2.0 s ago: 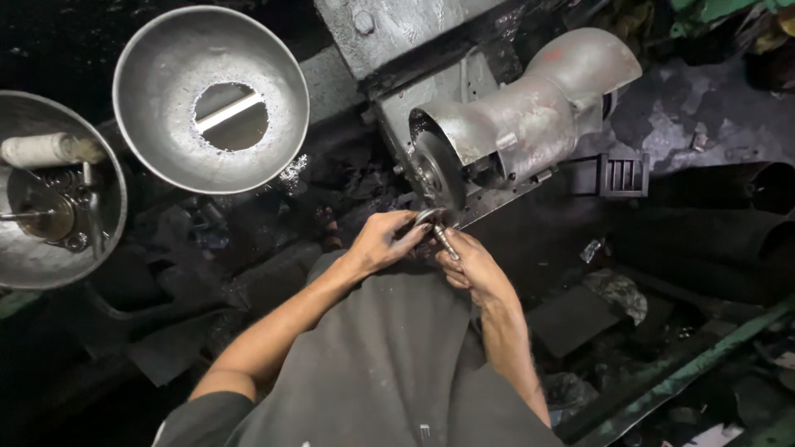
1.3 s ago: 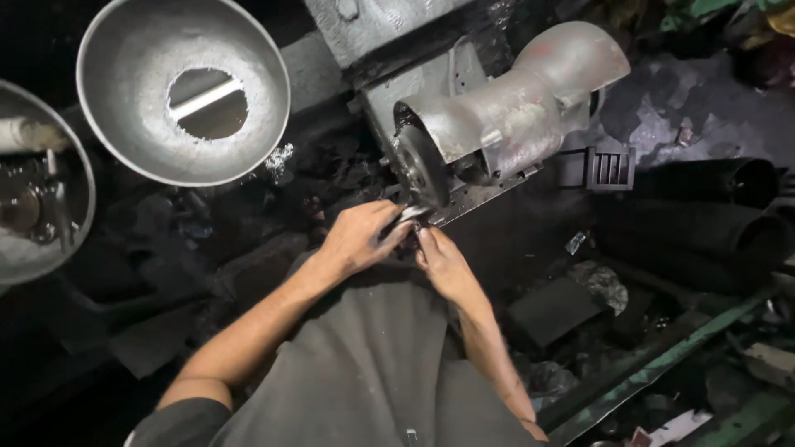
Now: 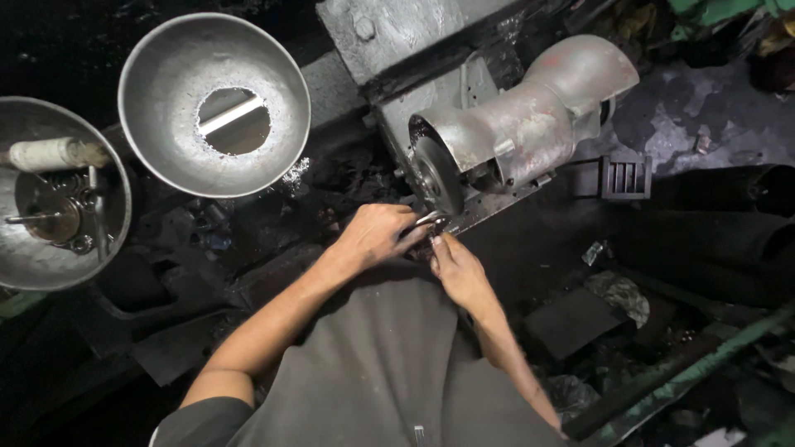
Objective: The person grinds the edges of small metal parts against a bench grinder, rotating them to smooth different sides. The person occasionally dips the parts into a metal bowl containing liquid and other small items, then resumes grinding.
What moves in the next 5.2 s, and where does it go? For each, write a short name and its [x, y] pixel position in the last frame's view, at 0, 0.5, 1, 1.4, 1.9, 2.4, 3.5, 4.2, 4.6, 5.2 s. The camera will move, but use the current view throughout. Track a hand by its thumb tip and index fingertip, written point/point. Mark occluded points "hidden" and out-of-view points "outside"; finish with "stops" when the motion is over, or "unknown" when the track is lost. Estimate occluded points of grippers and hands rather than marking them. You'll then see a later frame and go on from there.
small metal crankshaft with round disc: [434, 226] [429, 233] [462, 245] [452, 242] [433, 230] [452, 241] [455, 245] [438, 229] [449, 232] [441, 228]
left hand: [425, 229]/[412, 224] [418, 242]/[411, 236] [464, 243]/[445, 239] [443, 252]/[436, 238] [422, 240]/[420, 230] [452, 236]/[441, 235] [455, 236]/[446, 235] [432, 232]/[425, 230] [451, 225]/[432, 221] [429, 242]/[423, 238]
right hand: [437, 235]/[432, 249] [447, 235]/[428, 252] [476, 247]/[460, 264] [460, 248]/[449, 248] [450, 234]/[441, 245] [464, 243]/[457, 258] [464, 242]/[460, 256] [452, 229]/[438, 248] [461, 233]/[448, 253] [459, 230]/[448, 249]

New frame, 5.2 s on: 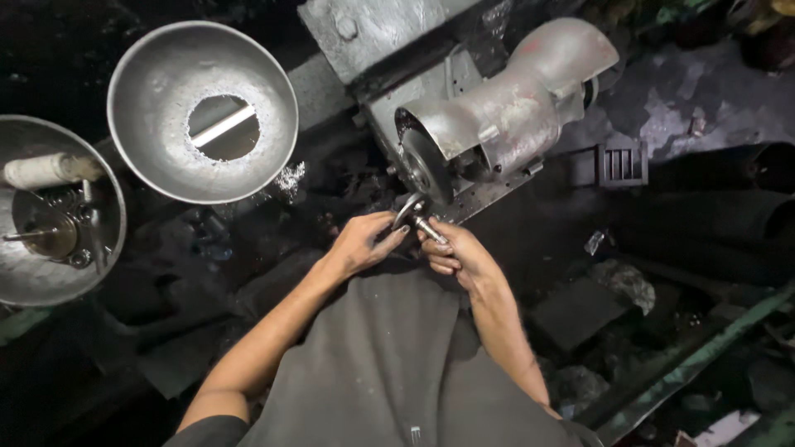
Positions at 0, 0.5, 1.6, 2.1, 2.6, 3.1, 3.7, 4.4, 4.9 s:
small metal crankshaft with round disc: [416, 217] [423, 222] [431, 231] [439, 232] [443, 231] [436, 225] [458, 236] [454, 232] [427, 219]
left hand: [404, 232]/[399, 229] [415, 222]/[398, 218] [426, 258]/[422, 235] [438, 226]/[420, 229] [436, 224]/[421, 225] [429, 242]/[428, 235] [447, 228]/[438, 225] [441, 235]/[455, 236] [407, 208]/[426, 214]
right hand: [435, 218]/[425, 239] [437, 223]/[430, 243] [454, 229]/[444, 249] [458, 231]/[450, 251] [460, 230]/[453, 253] [462, 226]/[452, 246] [476, 244]/[461, 259] [461, 231]/[466, 223] [426, 226]/[438, 201]

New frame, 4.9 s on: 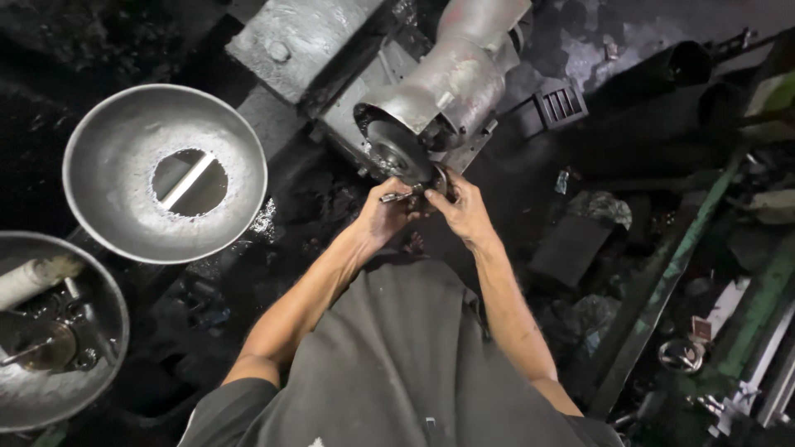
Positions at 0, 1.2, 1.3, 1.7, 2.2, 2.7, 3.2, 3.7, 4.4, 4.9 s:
small metal crankshaft with round disc: [425, 189] [431, 193] [430, 192] [416, 195] [412, 193] [438, 192] [415, 201] [411, 195] [424, 195] [435, 195]
left hand: [404, 185]/[422, 185] [414, 187]/[424, 182] [415, 183]/[424, 185] [407, 193]/[418, 192] [400, 188]/[413, 189] [421, 189]/[431, 193] [400, 196]/[412, 200] [400, 193]/[415, 195] [414, 194]/[419, 186] [430, 203]/[426, 192]
right hand: [428, 194]/[429, 169] [438, 199]/[436, 172] [437, 194]/[433, 167] [421, 199]/[420, 186] [419, 194]/[413, 170] [449, 198]/[444, 170] [425, 202]/[417, 187] [420, 195]/[414, 182] [434, 190]/[431, 183] [445, 191]/[441, 179]

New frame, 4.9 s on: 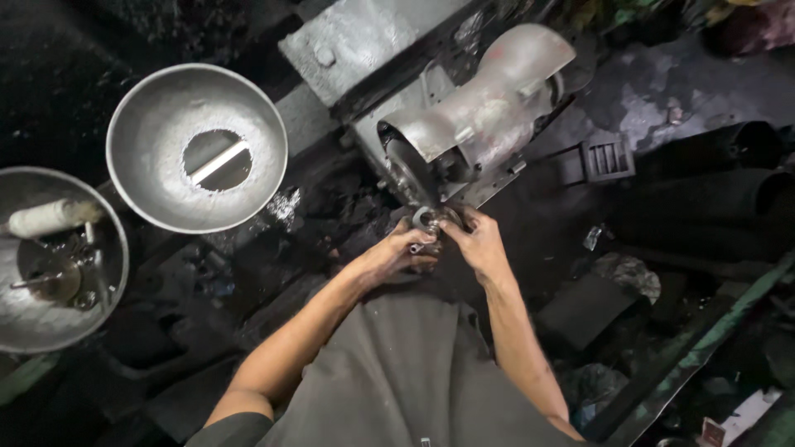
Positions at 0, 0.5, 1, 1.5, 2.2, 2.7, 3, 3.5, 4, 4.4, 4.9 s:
small metal crankshaft with round disc: [435, 227] [422, 219] [420, 212] [429, 219] [431, 226] [409, 223] [424, 221] [418, 231] [404, 224] [430, 226] [414, 225]
left hand: [426, 235]/[428, 222] [406, 216]/[422, 223] [402, 204]/[418, 211] [412, 211]/[427, 219] [414, 214]/[432, 218] [391, 216]/[408, 219] [409, 211]/[424, 215] [406, 227]/[415, 219] [392, 214]/[408, 223] [407, 214]/[430, 219] [405, 230]/[413, 222]
right hand: [446, 226]/[445, 212] [434, 220]/[433, 206] [427, 215]/[430, 194] [438, 222]/[442, 206] [443, 221]/[446, 203] [414, 234]/[416, 212] [431, 235]/[436, 202] [424, 245]/[432, 224] [411, 232]/[413, 212] [431, 234]/[440, 213] [420, 233]/[424, 212]

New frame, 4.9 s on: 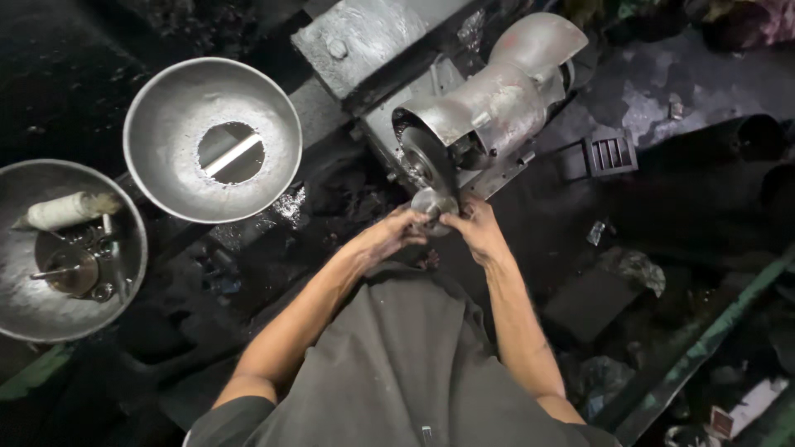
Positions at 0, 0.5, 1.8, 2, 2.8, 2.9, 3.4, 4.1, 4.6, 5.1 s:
small metal crankshaft with round disc: [434, 211] [440, 202] [449, 208] [440, 208] [447, 209] [445, 207] [436, 218] [454, 211] [432, 228] [439, 217]
left hand: [425, 215]/[432, 209] [414, 196]/[427, 196] [436, 213]/[443, 206] [424, 207]/[436, 207] [430, 201]/[455, 209] [425, 199]/[450, 205] [427, 214]/[442, 217] [440, 211]/[447, 203] [430, 237]/[431, 220] [422, 205]/[449, 222]
right hand: [439, 219]/[443, 198] [448, 213]/[456, 184] [457, 220]/[461, 190] [449, 217]/[453, 186] [454, 221]/[460, 201] [450, 217]/[456, 196] [444, 229]/[448, 205] [459, 224]/[466, 197] [438, 241]/[444, 221] [448, 225]/[453, 207]

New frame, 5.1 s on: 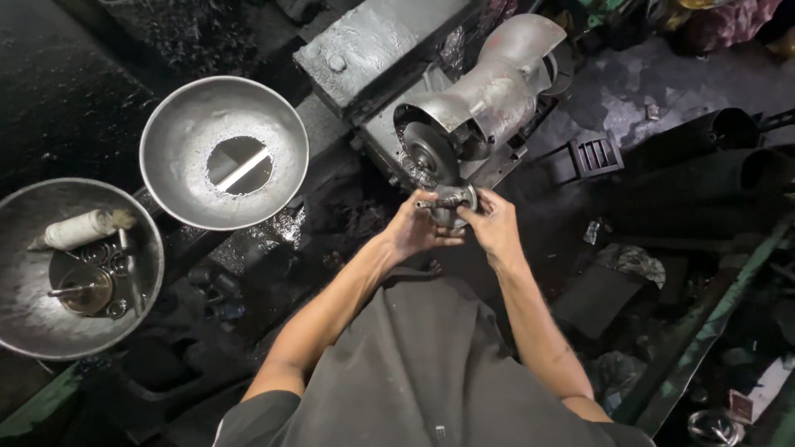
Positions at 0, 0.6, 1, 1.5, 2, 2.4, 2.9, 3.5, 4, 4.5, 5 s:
small metal crankshaft with round disc: [450, 204] [438, 212] [437, 193] [447, 190] [489, 205] [475, 214] [446, 195] [502, 218] [445, 196] [457, 196] [483, 214]
left hand: [433, 193]/[459, 209] [417, 191]/[447, 221] [405, 175]/[438, 194] [415, 184]/[459, 210] [466, 200]/[487, 216] [456, 217]/[469, 207] [423, 185]/[449, 187] [475, 211]/[495, 217] [409, 186]/[450, 187] [424, 188]/[459, 188] [461, 205]/[478, 209]
right hand: [459, 211]/[462, 193] [446, 219]/[449, 202] [434, 199]/[444, 180] [450, 197]/[462, 177] [488, 218]/[504, 202] [468, 225]/[472, 205] [450, 205]/[449, 179] [496, 240]/[542, 205] [442, 206]/[438, 201] [460, 207]/[459, 186] [480, 226]/[489, 196]

